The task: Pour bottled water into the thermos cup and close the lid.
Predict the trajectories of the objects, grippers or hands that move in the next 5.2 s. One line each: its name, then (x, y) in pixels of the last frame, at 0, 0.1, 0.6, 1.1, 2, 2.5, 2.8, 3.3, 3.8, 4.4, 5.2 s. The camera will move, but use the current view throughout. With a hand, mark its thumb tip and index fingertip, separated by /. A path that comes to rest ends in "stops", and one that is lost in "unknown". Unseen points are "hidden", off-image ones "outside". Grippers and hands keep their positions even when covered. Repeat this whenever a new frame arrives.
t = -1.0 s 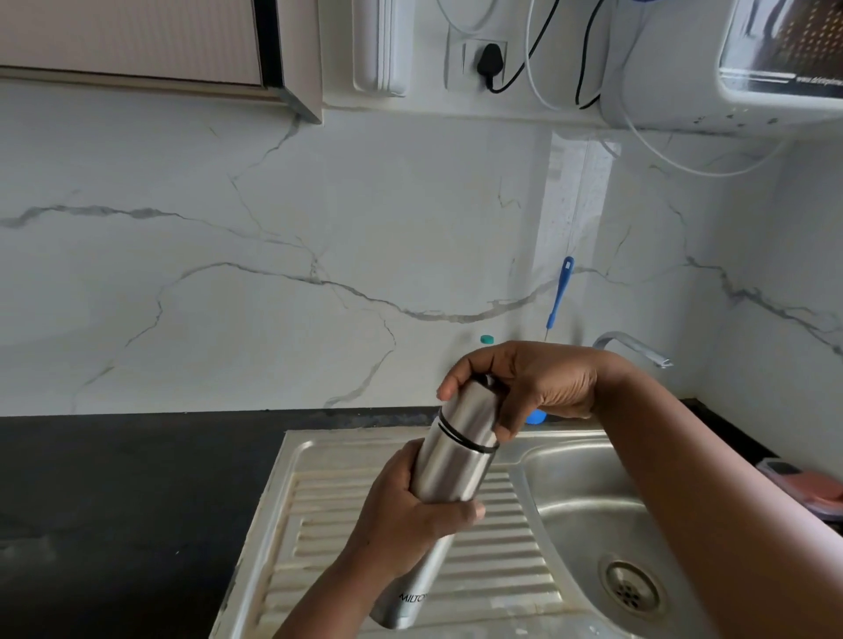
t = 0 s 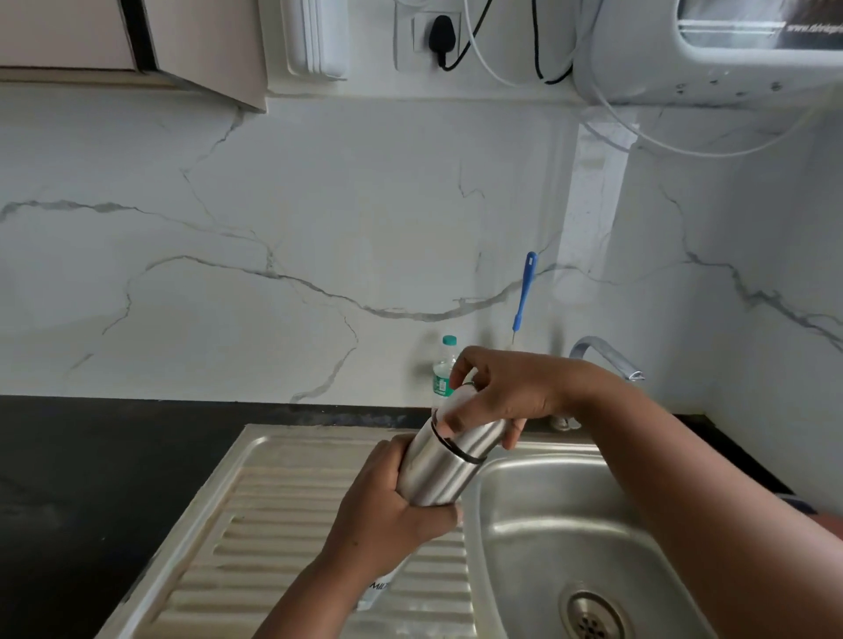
stainless steel thermos body: (410, 522) (411, 523) (381, 516) (364, 516) (367, 507) (367, 506) (360, 498) (360, 500) (360, 498) (380, 479) (370, 479)
steel thermos cup lid: (474, 420) (473, 417) (442, 413) (429, 420) (410, 412) (412, 414) (401, 405) (404, 406) (397, 409) (394, 402) (366, 403)
left hand: (464, 516)/(437, 448) (463, 516)/(438, 450) (434, 509)/(413, 447) (415, 510)/(395, 451) (415, 498)/(388, 444) (415, 498)/(387, 440) (408, 489)/(380, 434) (406, 490)/(381, 438) (403, 487)/(380, 443) (418, 466)/(389, 434) (400, 463)/(373, 433)
right hand: (441, 430)/(451, 395) (459, 441)/(450, 399) (413, 426)/(420, 396) (382, 372)/(418, 391) (353, 377)/(431, 405) (360, 370)/(425, 409) (392, 416)/(386, 385) (380, 391)/(400, 360) (389, 434)/(380, 384) (382, 410)/(401, 393) (345, 408)/(361, 380)

